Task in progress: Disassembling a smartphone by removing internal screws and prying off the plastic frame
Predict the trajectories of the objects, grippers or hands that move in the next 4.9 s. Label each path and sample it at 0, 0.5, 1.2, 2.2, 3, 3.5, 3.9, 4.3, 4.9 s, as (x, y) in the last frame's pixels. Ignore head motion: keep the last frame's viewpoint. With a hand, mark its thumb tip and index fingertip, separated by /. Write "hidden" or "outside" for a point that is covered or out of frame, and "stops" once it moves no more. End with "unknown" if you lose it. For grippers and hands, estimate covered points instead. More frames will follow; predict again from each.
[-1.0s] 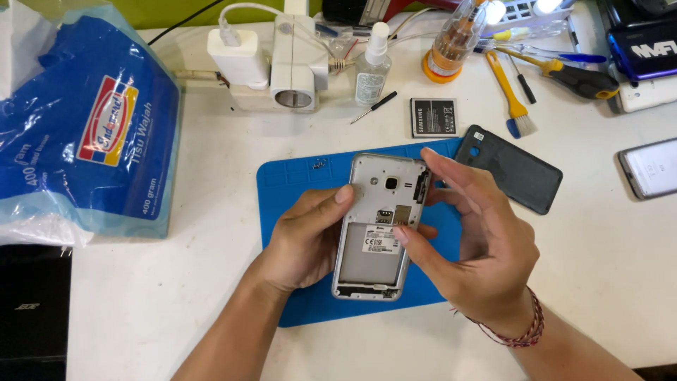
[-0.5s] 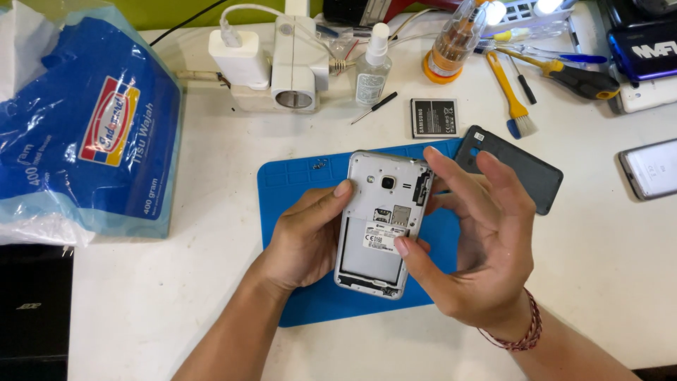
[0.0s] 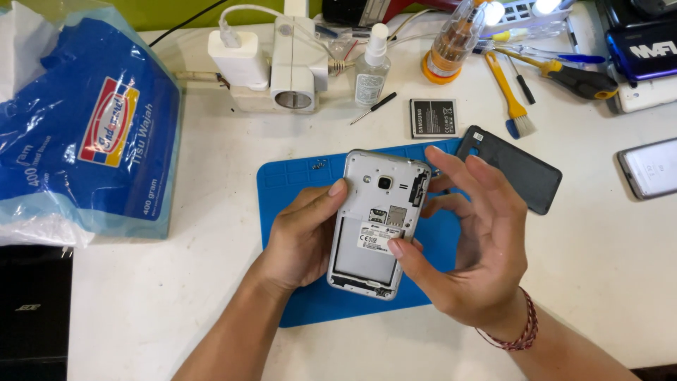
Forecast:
silver smartphone with back cover removed: (378, 224) (381, 225) (383, 226) (371, 237) (369, 228) (394, 200) (404, 203) (414, 203) (416, 200)
left hand: (346, 183)/(388, 198) (347, 188)/(388, 200) (349, 196)/(371, 219) (342, 180)/(383, 202) (344, 171)/(385, 189) (382, 241)/(382, 153) (381, 236)/(385, 155) (387, 292)/(394, 253) (391, 277)/(383, 262)
right hand: (396, 240)/(473, 166) (403, 236)/(453, 172) (404, 232)/(443, 175) (409, 258)/(438, 183) (361, 332)/(427, 167) (373, 275)/(437, 144) (389, 289)/(456, 130) (399, 293)/(464, 135) (404, 290)/(467, 129)

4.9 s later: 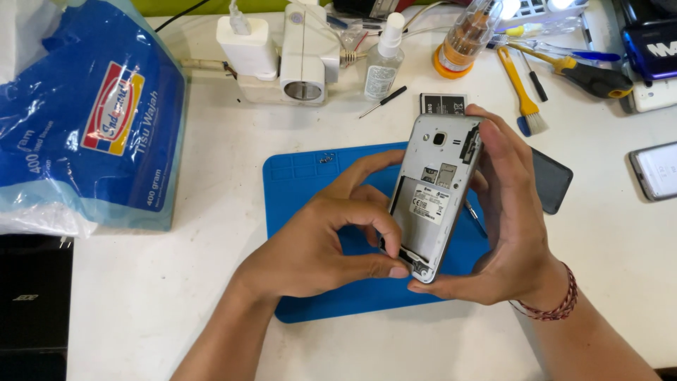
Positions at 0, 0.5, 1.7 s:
silver smartphone with back cover removed: (432, 197) (418, 196) (418, 186)
left hand: (404, 276)/(396, 260) (405, 269)/(395, 219) (393, 243)/(392, 183)
right hand: (414, 289)/(488, 125) (406, 287)/(480, 132) (392, 258)/(464, 142)

